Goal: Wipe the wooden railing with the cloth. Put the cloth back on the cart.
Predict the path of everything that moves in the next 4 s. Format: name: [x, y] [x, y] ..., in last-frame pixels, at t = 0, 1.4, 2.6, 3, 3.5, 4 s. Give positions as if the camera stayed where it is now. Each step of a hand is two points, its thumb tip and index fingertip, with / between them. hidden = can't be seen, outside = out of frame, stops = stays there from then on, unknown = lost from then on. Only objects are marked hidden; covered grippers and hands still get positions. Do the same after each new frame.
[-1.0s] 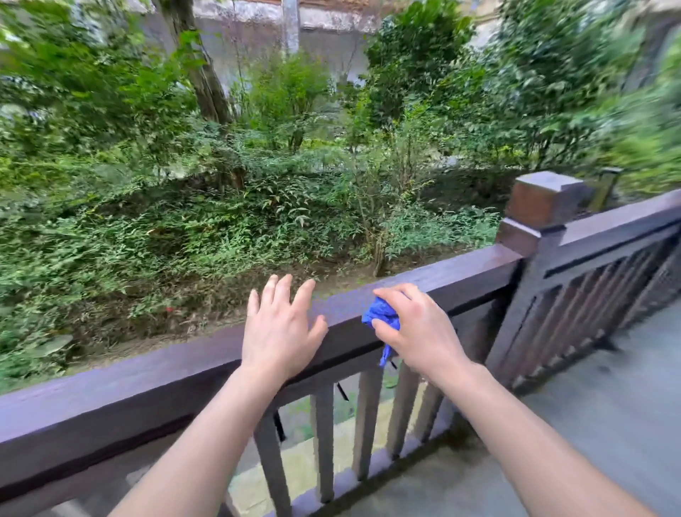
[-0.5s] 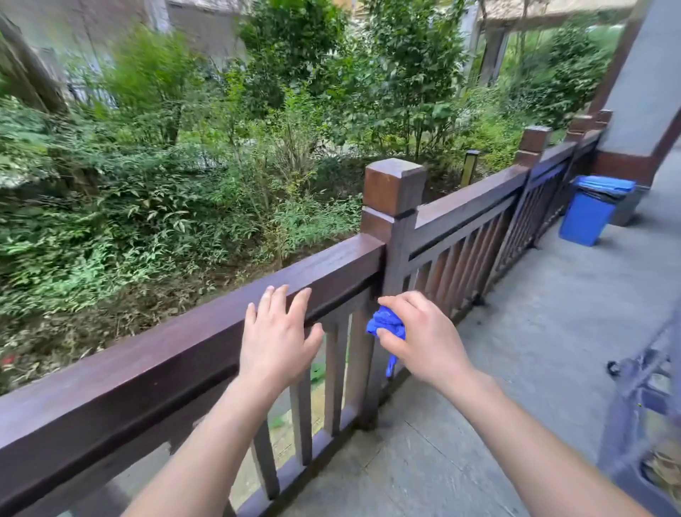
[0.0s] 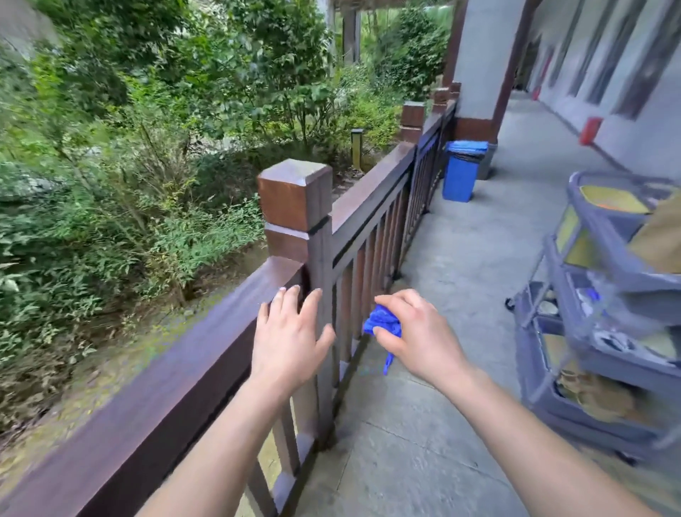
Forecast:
blue cloth: [382, 324] [487, 212] [556, 178] [581, 181] [613, 192] [612, 203]
left hand: [328, 324]/[314, 295] [454, 207]/[446, 204] [530, 174]/[530, 173] [561, 173]/[569, 176] [593, 192]/[602, 195] [601, 201]/[610, 208]
right hand: [378, 328]/[377, 301] [484, 211]/[486, 203] [553, 177]/[559, 175] [577, 180]/[590, 178] [610, 191]/[627, 190] [605, 202]/[621, 204]

